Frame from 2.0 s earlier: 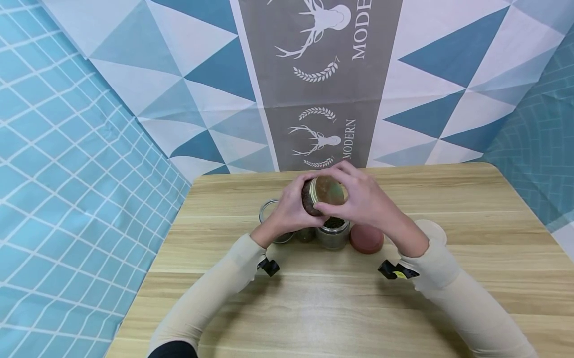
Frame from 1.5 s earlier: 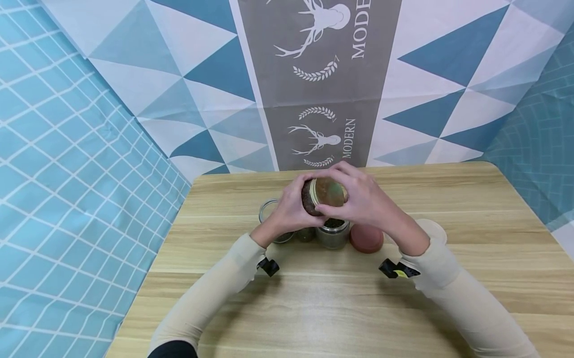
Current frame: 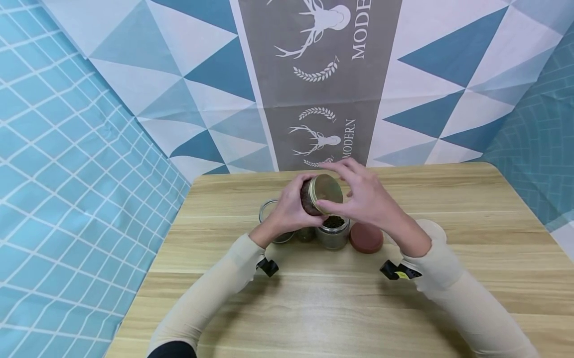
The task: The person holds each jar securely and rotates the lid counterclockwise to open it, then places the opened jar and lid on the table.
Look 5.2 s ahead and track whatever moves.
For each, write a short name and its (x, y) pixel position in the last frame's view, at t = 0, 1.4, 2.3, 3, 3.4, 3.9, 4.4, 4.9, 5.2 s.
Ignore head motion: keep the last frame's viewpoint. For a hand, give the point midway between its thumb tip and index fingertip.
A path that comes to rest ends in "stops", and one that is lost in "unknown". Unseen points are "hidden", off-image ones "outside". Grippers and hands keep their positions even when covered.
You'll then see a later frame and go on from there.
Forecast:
gold metal jar lid: (327, 193) (328, 197) (326, 196) (327, 195) (327, 196) (327, 197) (331, 194) (343, 194) (360, 192)
right hand: (314, 185) (313, 205) (312, 202) (309, 194) (310, 197) (315, 206) (319, 205) (333, 202) (349, 200)

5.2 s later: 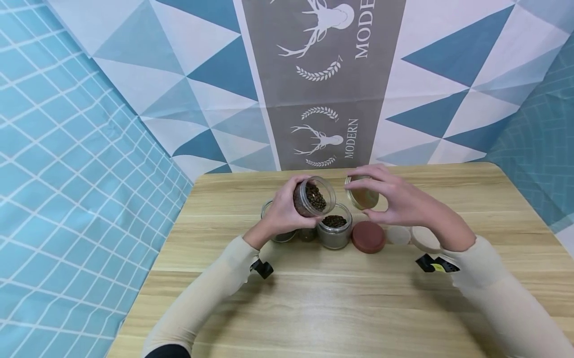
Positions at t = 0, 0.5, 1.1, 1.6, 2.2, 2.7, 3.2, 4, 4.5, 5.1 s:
clear jar of dark tea leaves: (313, 197) (312, 195) (310, 194) (310, 194) (311, 194) (311, 195) (311, 196) (310, 191) (297, 189) (262, 185)
gold metal jar lid: (362, 192) (390, 194) (421, 202) (464, 199) (468, 207) (459, 219) (453, 223) (452, 224) (456, 223) (457, 225)
left hand: (311, 199) (312, 198) (308, 197) (309, 197) (310, 197) (310, 197) (311, 198) (309, 194) (296, 190) (261, 184)
right hand: (352, 200) (381, 202) (410, 210) (454, 205) (456, 213) (450, 224) (447, 230) (443, 231) (447, 226) (447, 225)

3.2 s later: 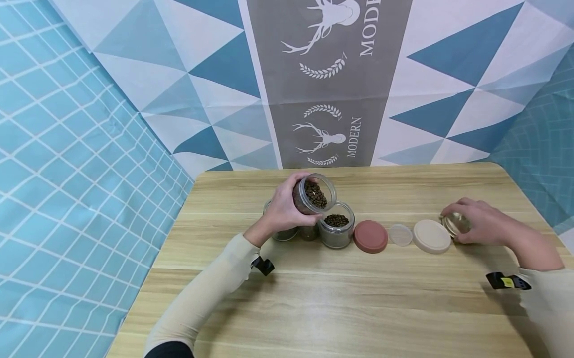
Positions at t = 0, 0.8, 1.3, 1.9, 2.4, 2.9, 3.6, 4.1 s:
clear jar of dark tea leaves: (314, 195) (313, 190) (300, 187) (265, 184) (244, 180) (234, 181) (244, 197) (249, 207)
left hand: (314, 197) (312, 193) (299, 189) (264, 183) (244, 176) (233, 177) (242, 198) (246, 207)
right hand: (450, 230) (446, 232) (450, 227) (450, 225) (450, 224) (447, 224) (441, 218) (440, 218)

